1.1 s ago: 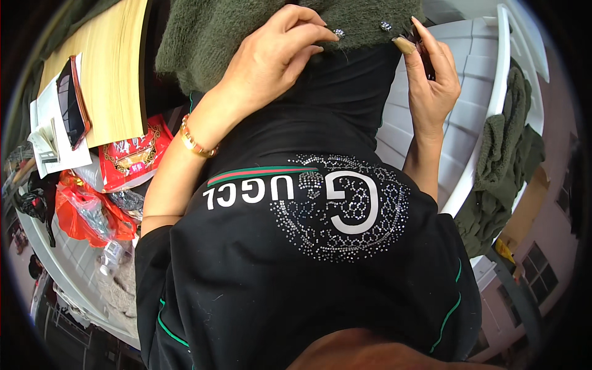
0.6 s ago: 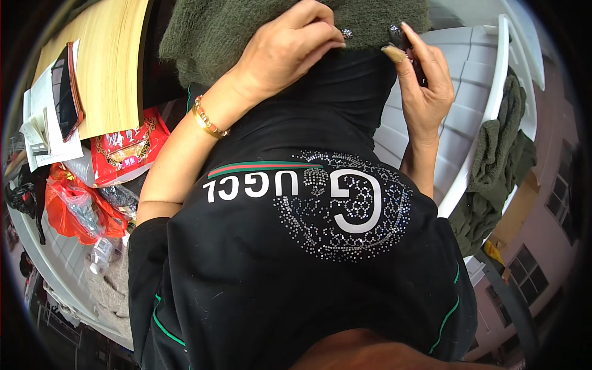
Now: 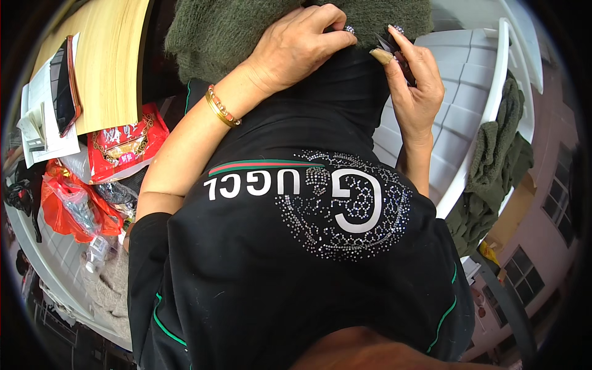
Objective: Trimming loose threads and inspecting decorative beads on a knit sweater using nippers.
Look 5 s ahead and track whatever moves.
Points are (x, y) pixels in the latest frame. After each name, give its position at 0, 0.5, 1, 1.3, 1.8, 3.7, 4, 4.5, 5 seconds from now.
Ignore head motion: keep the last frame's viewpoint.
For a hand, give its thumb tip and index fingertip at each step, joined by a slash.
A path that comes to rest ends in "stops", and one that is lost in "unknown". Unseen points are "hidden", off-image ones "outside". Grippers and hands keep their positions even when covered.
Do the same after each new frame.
olive green fuzzy knit sweater with rhinestone beads: (268, 20) (255, 19) (253, 9) (249, 9) (249, 14) outside outside outside outside
small dark thread nippers: (397, 57) (383, 54) (372, 46) (370, 38) (370, 37) hidden outside outside outside
left hand: (350, 35)/(361, 31) (344, 25)/(350, 21) (343, 1)/(350, 2) outside (355, 1)/outside outside (327, 2)/outside outside outside
right hand: (384, 56)/(391, 30) (377, 59)/(379, 30) (369, 54)/(368, 26) (368, 49)/(369, 23) (371, 47)/(371, 26) unknown

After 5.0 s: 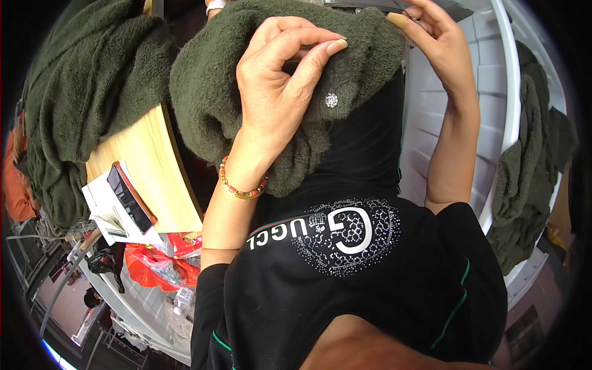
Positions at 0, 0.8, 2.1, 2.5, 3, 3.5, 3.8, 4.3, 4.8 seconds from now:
olive green fuzzy knit sweater with rhinestone beads: (264, 83) (236, 92) (251, 101) (251, 104) (251, 111) (250, 119) (248, 120) (250, 119) (248, 82)
small dark thread nippers: (412, 18) (358, 42) (402, 70) (393, 93) (392, 101) (365, 116) (356, 112) (351, 113) (389, 78)
left hand: (330, 46)/(335, 39) (299, 36)/(303, 29) (329, 129)/(309, 126) (332, 132)/(309, 122) (326, 119)/(316, 117) (318, 119)/(313, 115) (311, 113)/(304, 109) (310, 117)/(304, 112) (284, 156)/(264, 113)
right hand: (396, 20)/outside (361, 50)/(333, 27) (388, 82)/(369, 49) (386, 101)/(364, 71) (388, 108)/(364, 81) (368, 123)/(343, 103) (363, 118)/(339, 97) (361, 116)/(334, 100) (391, 85)/(369, 56)

